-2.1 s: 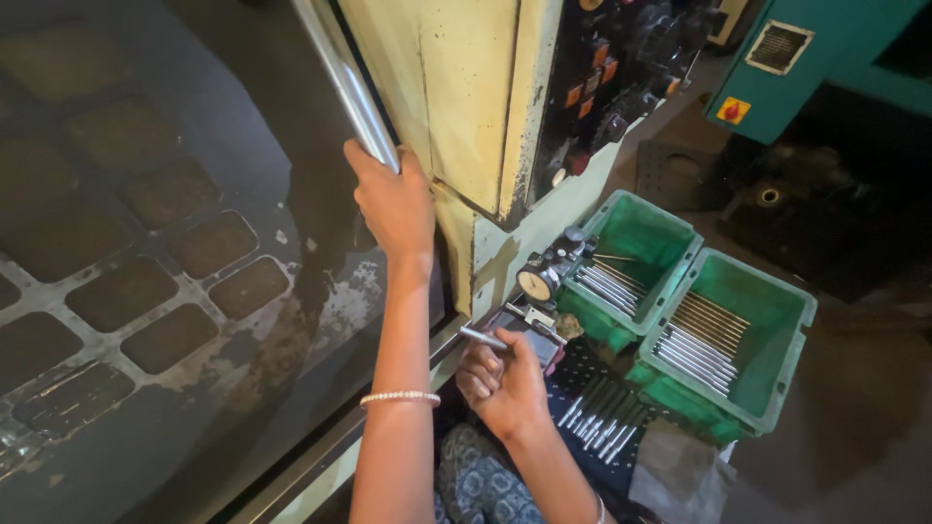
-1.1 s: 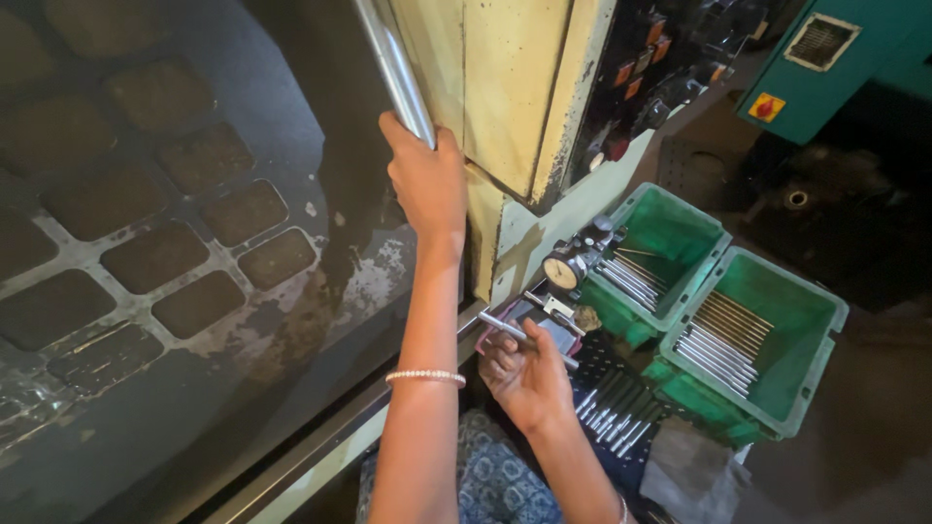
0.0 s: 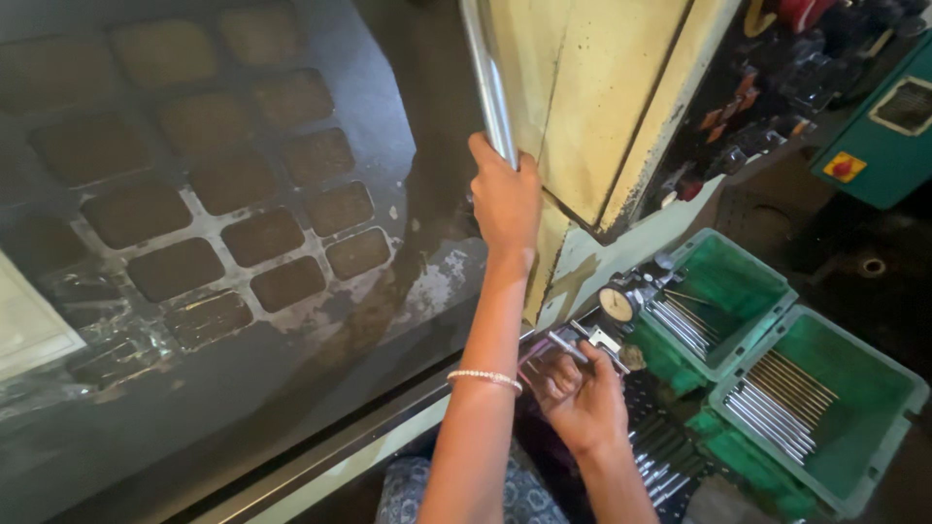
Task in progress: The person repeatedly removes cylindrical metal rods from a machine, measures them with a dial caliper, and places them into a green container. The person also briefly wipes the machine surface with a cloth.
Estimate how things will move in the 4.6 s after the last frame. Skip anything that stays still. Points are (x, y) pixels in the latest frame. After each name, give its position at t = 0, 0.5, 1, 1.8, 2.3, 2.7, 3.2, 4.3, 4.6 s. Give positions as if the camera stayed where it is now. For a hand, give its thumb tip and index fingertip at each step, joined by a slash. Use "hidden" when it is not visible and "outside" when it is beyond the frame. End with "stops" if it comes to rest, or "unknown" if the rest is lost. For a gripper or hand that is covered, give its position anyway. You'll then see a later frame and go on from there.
shiny steel rod: (581, 357) (585, 356) (587, 359) (608, 366) (616, 373) (616, 373) (633, 382) (610, 348) (601, 329)
left hand: (521, 155)/(496, 143) (521, 156)/(493, 140) (522, 157)/(493, 141) (522, 157)/(493, 141) (523, 156)/(491, 140) (522, 156)/(488, 135) stops
right hand: (585, 343)/(581, 370) (588, 342)/(582, 364) (590, 344)/(586, 361) (597, 343)/(585, 333) (600, 351)/(592, 340) (599, 352)/(592, 342) (613, 360)/(603, 350) (592, 329)/(582, 321) (587, 311)/(579, 303)

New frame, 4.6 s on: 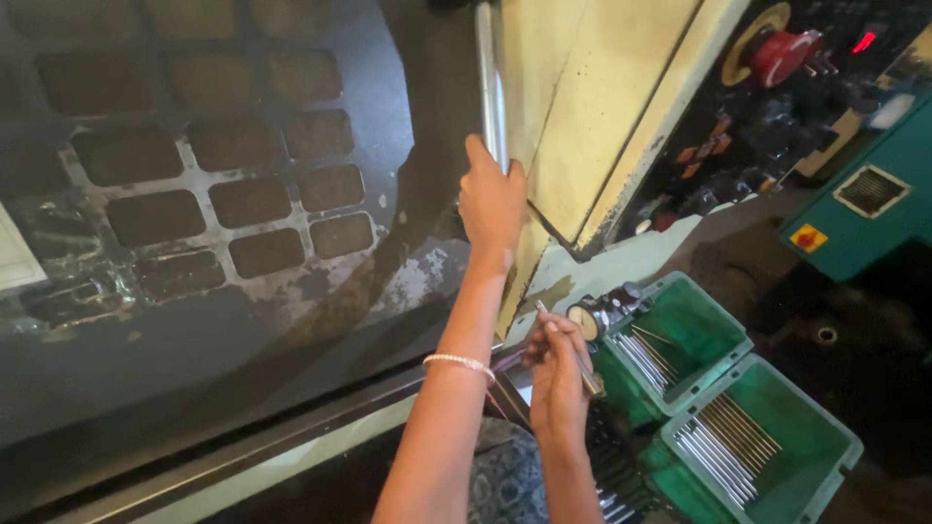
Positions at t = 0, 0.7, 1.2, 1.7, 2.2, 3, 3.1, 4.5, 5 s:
grey sliding machine door with steel handle: (331, 186) (331, 186) (331, 186) (331, 186) (331, 186) (331, 186) (336, 190) (246, 206) (206, 223)
shiny steel rod: (566, 348) (561, 339) (571, 339) (580, 356) (573, 369) (598, 379) (597, 373) (567, 269) (510, 230)
left hand: (512, 162)/(482, 145) (515, 164)/(488, 148) (520, 166)/(493, 147) (522, 168)/(497, 151) (518, 169)/(498, 157) (516, 169)/(495, 157) (514, 171)/(492, 158) (423, 182)/(400, 174) (374, 189)/(336, 177)
right hand: (555, 329)/(548, 321) (563, 314)/(542, 302) (574, 315)/(557, 306) (588, 335)/(570, 337) (569, 349)/(569, 345) (595, 358)/(591, 352) (593, 352)/(589, 345) (562, 252)/(554, 257) (515, 194)/(494, 227)

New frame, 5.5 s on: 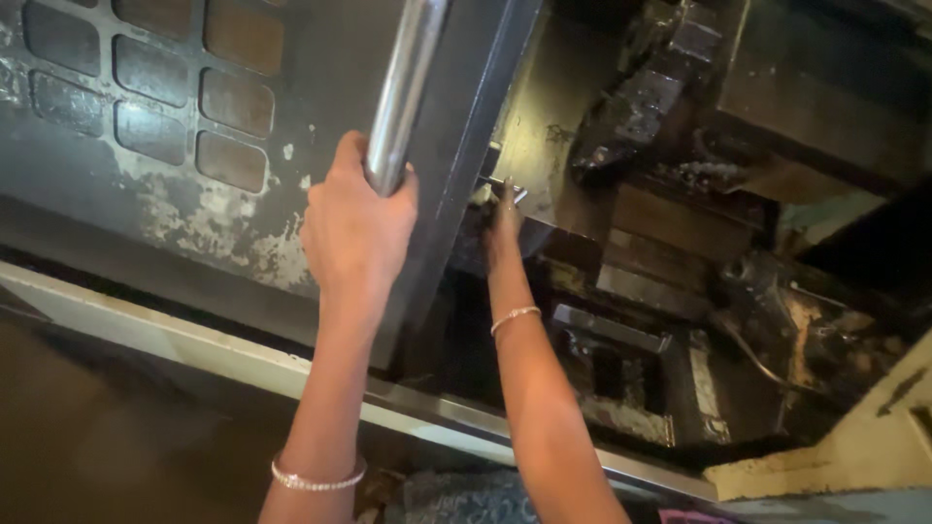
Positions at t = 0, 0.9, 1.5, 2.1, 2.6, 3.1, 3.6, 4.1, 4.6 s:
grey sliding machine door with steel handle: (237, 102) (246, 112) (249, 116) (237, 124) (234, 125) (235, 120) (232, 113) (237, 106) (318, 119)
shiny steel rod: (510, 202) (499, 214) (533, 206) (514, 196) (510, 194) (504, 190) (502, 184) (502, 184) hidden
shiny steel rod: (492, 182) (510, 191) (513, 192) (544, 214) (543, 216) (520, 225) (492, 252) (539, 358) (646, 451)
left hand: (409, 170)/(376, 148) (431, 179)/(397, 170) (435, 180)/(402, 179) (425, 194)/(395, 199) (423, 195)/(388, 197) (419, 188)/(393, 196) (414, 178)/(386, 180) (400, 152)/(379, 156) (489, 174)/(460, 156)
right hand: (515, 166)/(492, 170) (538, 164)/(511, 177) (525, 190)/(533, 189) (524, 203)/(534, 198) (521, 203)/(532, 201) (523, 171)/(516, 181) (510, 207)/(502, 219) (504, 296)/(500, 294) (587, 356)/(581, 352)

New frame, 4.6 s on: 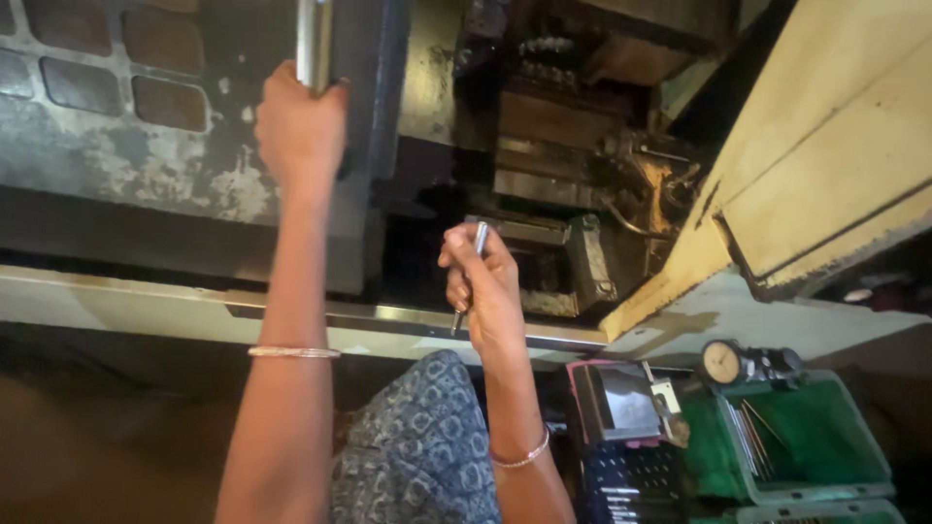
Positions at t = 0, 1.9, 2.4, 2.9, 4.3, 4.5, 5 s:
grey sliding machine door with steel handle: (163, 58) hidden (580, 139) stops
shiny steel rod: (469, 277) (830, 372) (650, 407) (620, 440) (652, 402) (648, 410) (656, 401)
right hand: (458, 238)/(456, 238) (799, 373)/(822, 347) (632, 406)/(636, 394) (607, 433)/(613, 426) (629, 405)/(639, 400) (640, 411)/(647, 404) (653, 411)/(666, 412)

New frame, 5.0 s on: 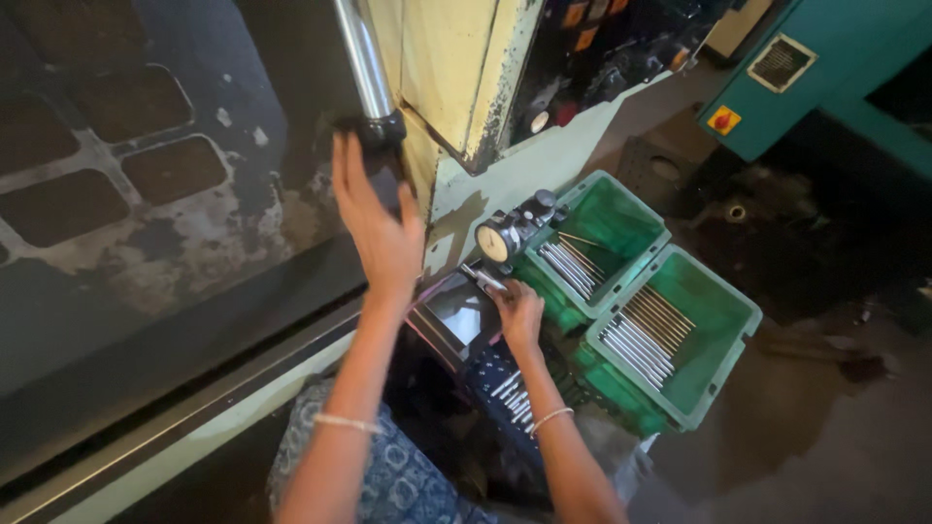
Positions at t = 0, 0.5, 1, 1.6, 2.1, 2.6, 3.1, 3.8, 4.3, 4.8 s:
shiny steel rod: (489, 281) (465, 313) (488, 280) (448, 301) (470, 299) (442, 347) (512, 285) (446, 292) (456, 298) (479, 273)
flat metal snap gauge: hidden (441, 289) (450, 305) (434, 317) (443, 311) (421, 279) (468, 295) (436, 313) (437, 313) (442, 292)
left hand: (403, 192)/(352, 146) (409, 281)/(426, 276) (425, 282)/(443, 296) (430, 288)/(447, 298) (432, 284)/(451, 299) (394, 269)/(414, 269) (437, 288)/(449, 301) (430, 286)/(445, 305) (431, 283)/(447, 298) (398, 277)/(427, 290)
right hand: (491, 291)/(502, 284) (453, 299)/(462, 280) (461, 284)/(458, 284) (464, 309)/(465, 304) (463, 315)/(474, 321) (433, 339)/(440, 322) (485, 285)/(475, 307) (468, 312)/(470, 296) (458, 316)/(463, 307) (453, 285)/(458, 288)

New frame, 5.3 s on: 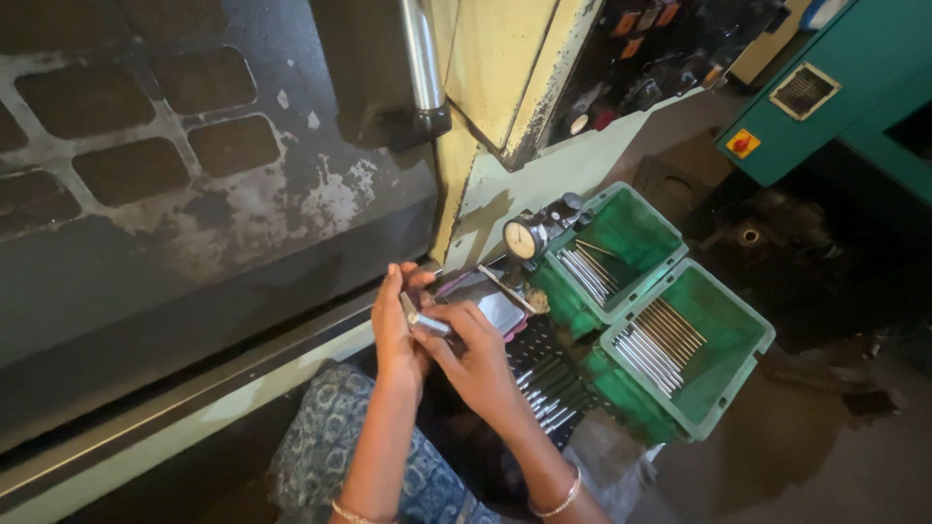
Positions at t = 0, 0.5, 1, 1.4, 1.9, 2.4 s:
shiny steel rod: (434, 326) (441, 308) (508, 275) (509, 277) (548, 314) (581, 269)
flat metal snap gauge: (412, 306) (420, 296) (424, 304) (427, 306) (434, 314) (449, 322)
left hand: (393, 268)/(410, 269) (419, 275)/(425, 268) (426, 286)/(423, 277) (431, 291)/(430, 283) (434, 307)/(435, 300) (452, 326)/(456, 318)
right hand: (420, 338)/(430, 310) (439, 321)/(450, 313) (513, 286)/(522, 285) (511, 289)/(516, 280) (553, 301)/(541, 309) (564, 261)/(571, 276)

